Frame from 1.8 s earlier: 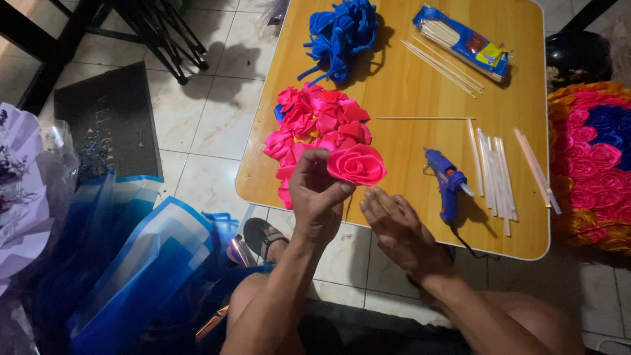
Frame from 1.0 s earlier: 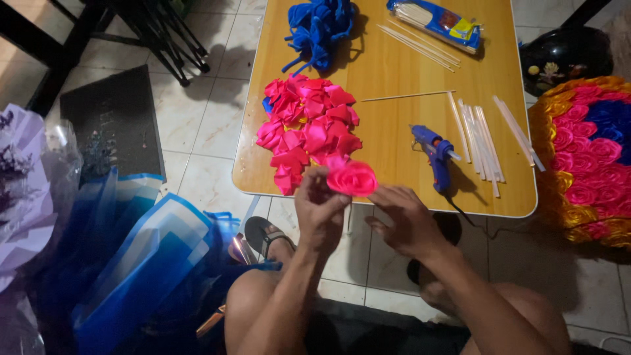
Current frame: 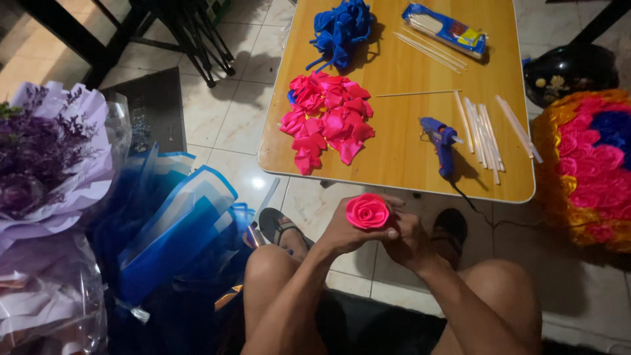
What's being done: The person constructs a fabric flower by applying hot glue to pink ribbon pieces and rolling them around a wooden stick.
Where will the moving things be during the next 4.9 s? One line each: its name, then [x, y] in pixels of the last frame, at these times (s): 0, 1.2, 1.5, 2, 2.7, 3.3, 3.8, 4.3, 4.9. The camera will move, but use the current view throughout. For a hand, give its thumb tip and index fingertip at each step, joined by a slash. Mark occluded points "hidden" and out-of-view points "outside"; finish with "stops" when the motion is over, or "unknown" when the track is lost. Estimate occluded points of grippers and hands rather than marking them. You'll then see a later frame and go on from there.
pink ribbon rose on a wooden stick: [367, 212] [374, 228] [371, 225] [353, 215] [354, 209] [348, 207] [344, 202] [341, 200] [339, 193]
pink ribbon petal: hidden hidden hidden [348, 147] [393, 179] [380, 196] [375, 193] [373, 191] [365, 183]
blue hot glue gun: [441, 140] [441, 140] [441, 140] [441, 140] [441, 140] [441, 140] [441, 140] [443, 139] [423, 185]
left hand: [397, 237]/[395, 207] [397, 250]/[394, 223] [400, 243]/[394, 222] [382, 226]/[374, 208] [377, 199]/[378, 204] [368, 204]/[373, 205] [375, 200]/[371, 199] [367, 194]/[362, 195] [363, 187]/[353, 192]
right hand: [394, 225]/[384, 235] [380, 234]/[387, 248] [378, 234]/[388, 251] [345, 190]/[348, 162] [396, 201]/[395, 198] [393, 206]/[398, 189] [454, 173]/[454, 173] [433, 160]/[437, 158] [425, 197]/[430, 199]

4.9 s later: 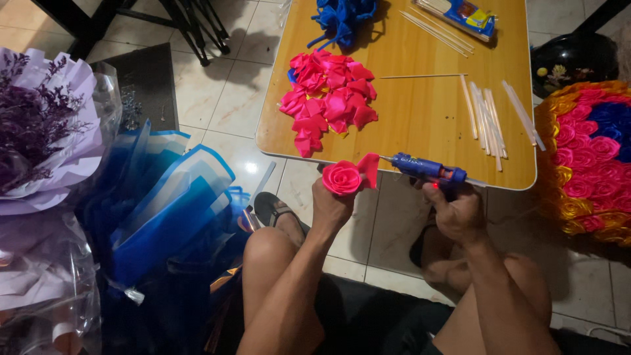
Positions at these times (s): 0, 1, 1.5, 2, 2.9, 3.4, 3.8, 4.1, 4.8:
pink ribbon rose on a wooden stick: [341, 178] [337, 178] [328, 173] [349, 183] [379, 198] [386, 179] [390, 195] [494, 169] [400, 190]
pink ribbon petal: [369, 169] [366, 166] [357, 161] [380, 177] [386, 197] [389, 207] [387, 199] [385, 193] [376, 182]
blue hot glue gun: [430, 171] [419, 176] [416, 181] [441, 133] [436, 137] stops
left hand: [366, 172]/[356, 178] [355, 173]/[352, 175] [358, 168]/[350, 173] [378, 181]/[364, 186] [388, 198]/[381, 204] [388, 200]/[387, 201] [394, 208]/[388, 218] [379, 199]/[381, 194] [379, 184]/[379, 185]
right hand: [429, 184]/[433, 186] [417, 188]/[426, 189] [416, 198]/[428, 199] [433, 153]/[447, 136] [369, 218]/[390, 173] [387, 207]/[415, 159] [382, 213]/[390, 210] [449, 172]/[453, 175] [394, 194]/[394, 184]

